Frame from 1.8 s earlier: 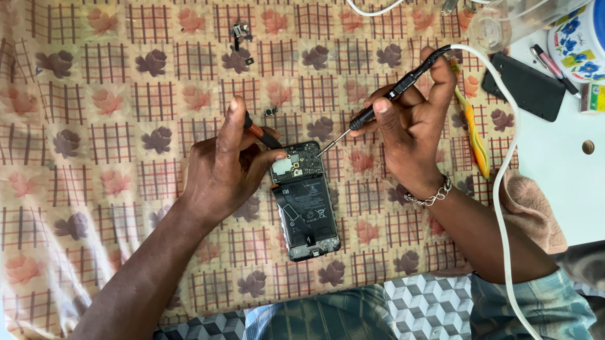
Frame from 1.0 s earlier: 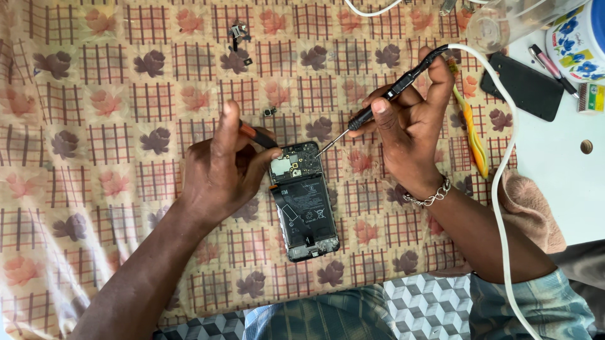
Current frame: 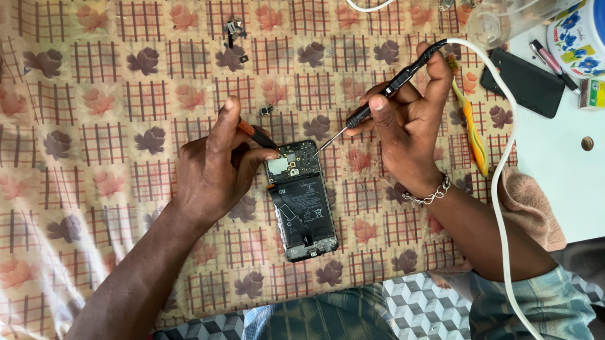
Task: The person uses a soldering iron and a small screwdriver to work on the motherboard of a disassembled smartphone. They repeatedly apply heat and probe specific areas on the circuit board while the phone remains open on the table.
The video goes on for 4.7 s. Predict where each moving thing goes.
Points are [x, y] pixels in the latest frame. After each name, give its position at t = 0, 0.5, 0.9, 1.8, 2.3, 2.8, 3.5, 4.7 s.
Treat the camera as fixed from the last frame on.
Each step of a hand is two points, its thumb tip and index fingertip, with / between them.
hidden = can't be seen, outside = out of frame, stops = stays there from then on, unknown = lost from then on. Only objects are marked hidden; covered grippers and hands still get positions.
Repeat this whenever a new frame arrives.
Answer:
left hand: [271, 151]/[228, 103] [274, 154]/[231, 102] [271, 149]/[227, 97] [271, 157]/[257, 113] [269, 157]/[238, 102] [269, 154]/[238, 98] [267, 153]/[235, 94] [266, 150]/[227, 91]
right hand: [376, 100]/[424, 54] [376, 101]/[424, 54] [376, 100]/[424, 52] [376, 101]/[427, 54] [377, 105]/[428, 55] [377, 99]/[417, 49] [391, 100]/[412, 71] [396, 91]/[420, 60]

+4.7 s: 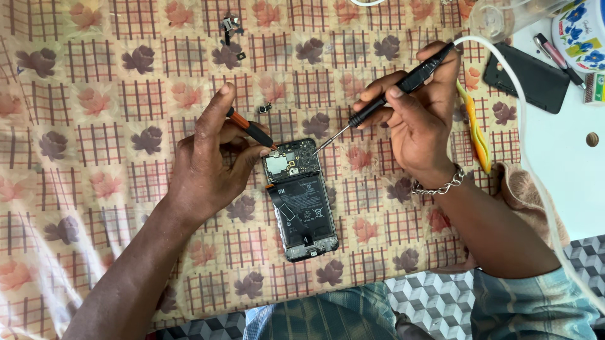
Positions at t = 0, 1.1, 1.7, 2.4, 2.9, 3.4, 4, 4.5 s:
right hand: [395, 88]/[420, 55] [399, 80]/[410, 61] [410, 76]/[416, 59] [400, 81]/[409, 65] [398, 83]/[408, 68] [402, 87]/[414, 73] [404, 85]/[419, 72] [402, 80]/[412, 67]

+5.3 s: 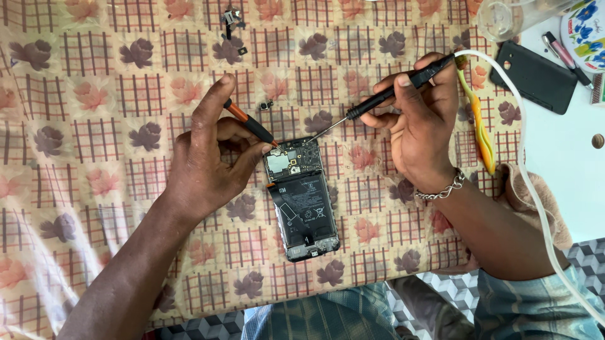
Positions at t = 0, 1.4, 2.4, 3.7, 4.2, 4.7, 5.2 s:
right hand: [405, 77]/[414, 74] [417, 70]/[428, 52] [411, 79]/[430, 46] [403, 86]/[422, 55] [406, 100]/[429, 64] [411, 87]/[435, 51] [409, 87]/[435, 49]

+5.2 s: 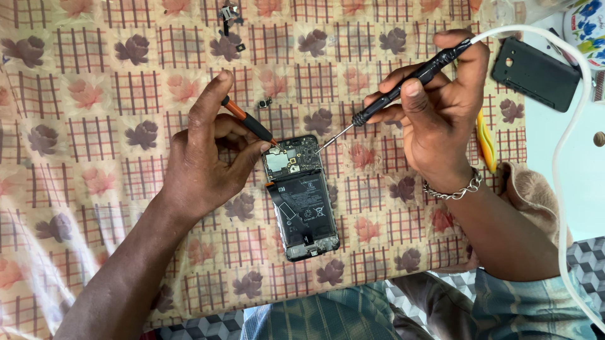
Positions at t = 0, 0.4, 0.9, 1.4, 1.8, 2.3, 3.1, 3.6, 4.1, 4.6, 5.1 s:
right hand: [412, 83]/[439, 44] [409, 84]/[436, 44] [412, 83]/[440, 48] [411, 83]/[437, 48] [411, 80]/[437, 46] [412, 79]/[437, 48] [410, 77]/[433, 44] [408, 75]/[433, 42] [409, 74]/[431, 41] [407, 73]/[428, 36] [407, 74]/[429, 36]

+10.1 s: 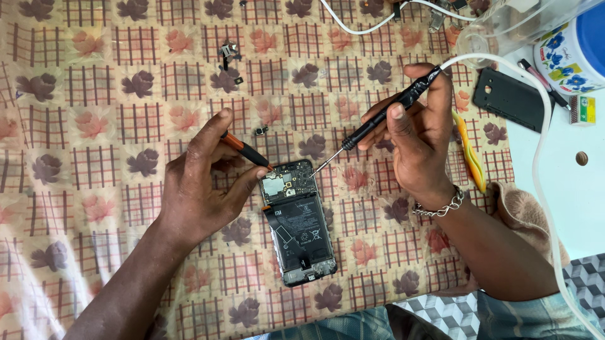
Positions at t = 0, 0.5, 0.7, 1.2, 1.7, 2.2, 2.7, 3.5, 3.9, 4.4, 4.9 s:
left hand: [263, 171]/[223, 114] [257, 166]/[225, 120] [256, 165]/[219, 125] [257, 165]/[225, 122] [258, 168]/[229, 123] [251, 161]/[211, 121] [254, 164]/[209, 113] [262, 172]/[231, 134] [264, 174]/[238, 127] [263, 171]/[242, 125] [264, 173]/[245, 125]

